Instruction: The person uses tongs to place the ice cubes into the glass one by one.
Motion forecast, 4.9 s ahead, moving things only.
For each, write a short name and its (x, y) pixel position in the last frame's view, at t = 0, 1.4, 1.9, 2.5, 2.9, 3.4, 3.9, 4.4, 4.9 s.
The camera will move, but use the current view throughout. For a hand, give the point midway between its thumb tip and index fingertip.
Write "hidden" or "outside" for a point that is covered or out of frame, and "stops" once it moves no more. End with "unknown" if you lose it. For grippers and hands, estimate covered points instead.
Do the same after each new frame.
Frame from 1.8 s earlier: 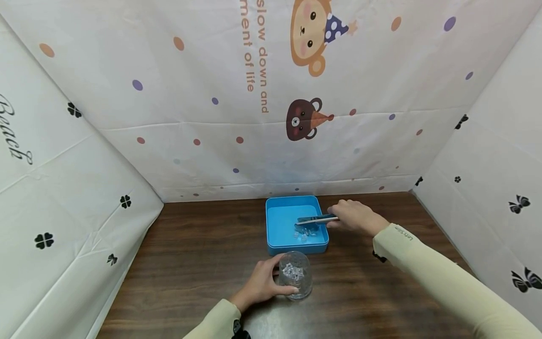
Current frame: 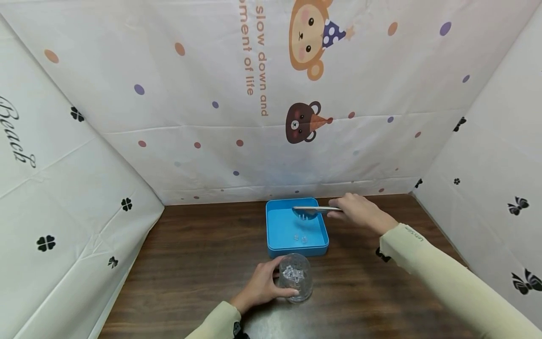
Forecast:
metal tongs: (318, 210) (327, 199) (324, 208) (321, 235) (322, 246) (321, 249) (320, 250) (321, 249) (320, 245)
clear ice cube: (305, 216) (309, 203) (306, 214) (302, 242) (301, 254) (299, 257) (299, 258) hidden hidden
right hand: (335, 218) (345, 208) (347, 219) (347, 244) (347, 256) (345, 258) (343, 259) (339, 259) (338, 255)

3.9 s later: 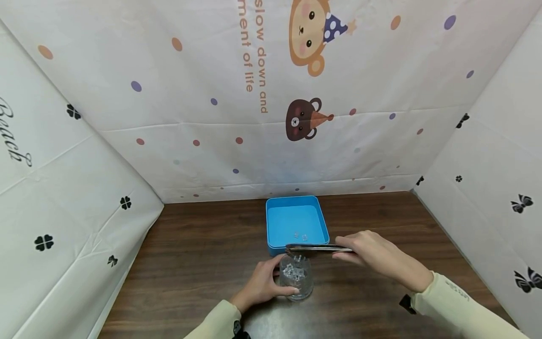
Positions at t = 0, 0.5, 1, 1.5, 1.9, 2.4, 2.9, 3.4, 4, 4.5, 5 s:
metal tongs: (321, 249) (321, 248) (321, 244) (317, 224) (315, 214) (316, 204) (317, 202) (313, 208) (310, 218) (310, 221) (310, 224)
right hand: (343, 258) (340, 258) (339, 254) (333, 235) (330, 222) (330, 210) (331, 209) (329, 215) (324, 220) (321, 223) (323, 227)

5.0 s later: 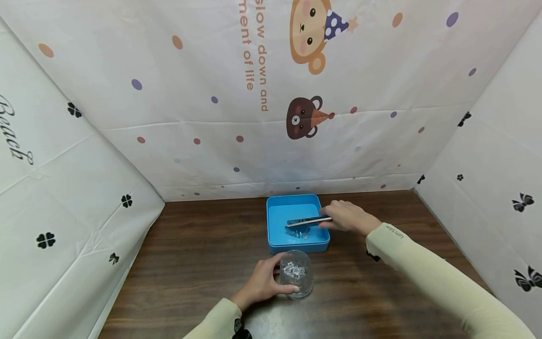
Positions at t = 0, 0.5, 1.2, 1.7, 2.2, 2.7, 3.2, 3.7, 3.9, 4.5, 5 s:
metal tongs: (310, 222) (310, 221) (310, 222) (310, 222) (311, 214) (321, 202) (326, 199) (327, 199) (327, 199) (327, 209) (324, 228)
clear ice cube: (297, 234) (298, 233) (298, 232) (297, 232) (296, 221) (304, 208) (308, 205) (309, 205) (310, 205) (307, 214) (303, 235)
right hand: (323, 225) (324, 227) (324, 228) (324, 228) (326, 221) (339, 212) (344, 211) (346, 210) (347, 210) (347, 220) (349, 239)

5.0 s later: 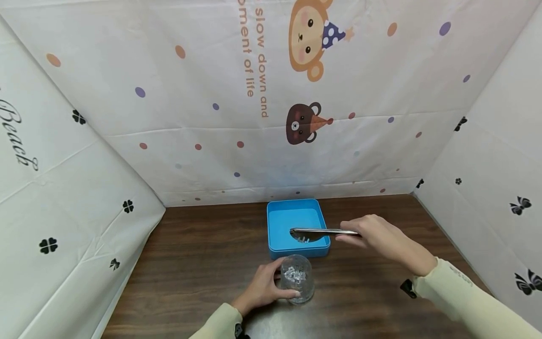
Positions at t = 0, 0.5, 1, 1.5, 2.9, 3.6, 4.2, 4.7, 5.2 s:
metal tongs: (324, 232) (324, 248) (323, 249) (322, 250) (329, 227) (333, 211) (331, 211) (326, 219) (322, 224)
clear ice cube: (303, 238) (302, 255) (301, 257) hidden hidden hidden hidden hidden hidden
right hand: (348, 242) (351, 257) (348, 259) (345, 261) (346, 235) (348, 218) (346, 215) (339, 225) (336, 229)

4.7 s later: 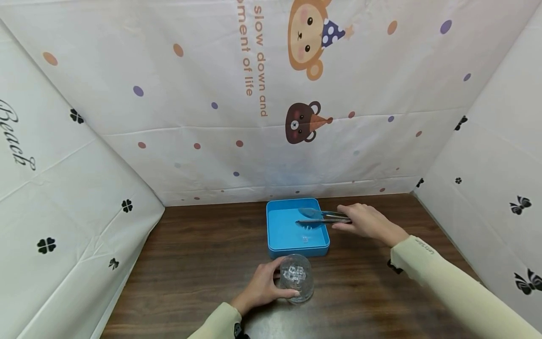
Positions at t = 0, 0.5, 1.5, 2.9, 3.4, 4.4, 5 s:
metal tongs: (325, 218) (321, 223) (320, 228) (319, 227) (322, 211) stops
clear ice cube: (306, 239) (306, 239) (306, 239) (306, 235) (304, 218) stops
right hand: (339, 224) (335, 228) (334, 233) (335, 235) (341, 222) (345, 220) (346, 221)

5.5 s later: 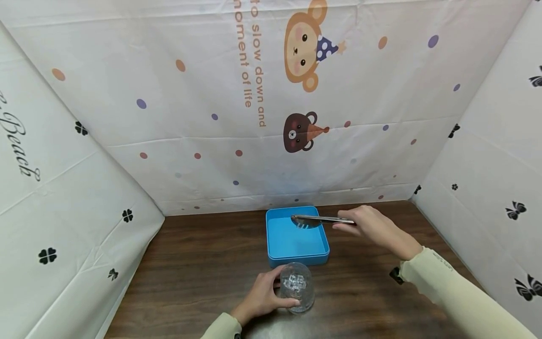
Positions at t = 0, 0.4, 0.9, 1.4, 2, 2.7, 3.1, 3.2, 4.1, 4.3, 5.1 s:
metal tongs: (323, 219) (322, 233) (322, 253) (323, 261) (322, 260) (333, 240) (351, 224) (352, 223) (369, 216) (372, 216) (372, 222)
clear ice cube: (302, 225) (301, 239) (299, 260) (299, 269) hidden hidden hidden hidden hidden hidden hidden
right hand: (344, 230) (344, 243) (346, 263) (346, 271) (340, 271) (349, 254) (365, 240) (368, 238) (383, 227) (385, 228) (386, 236)

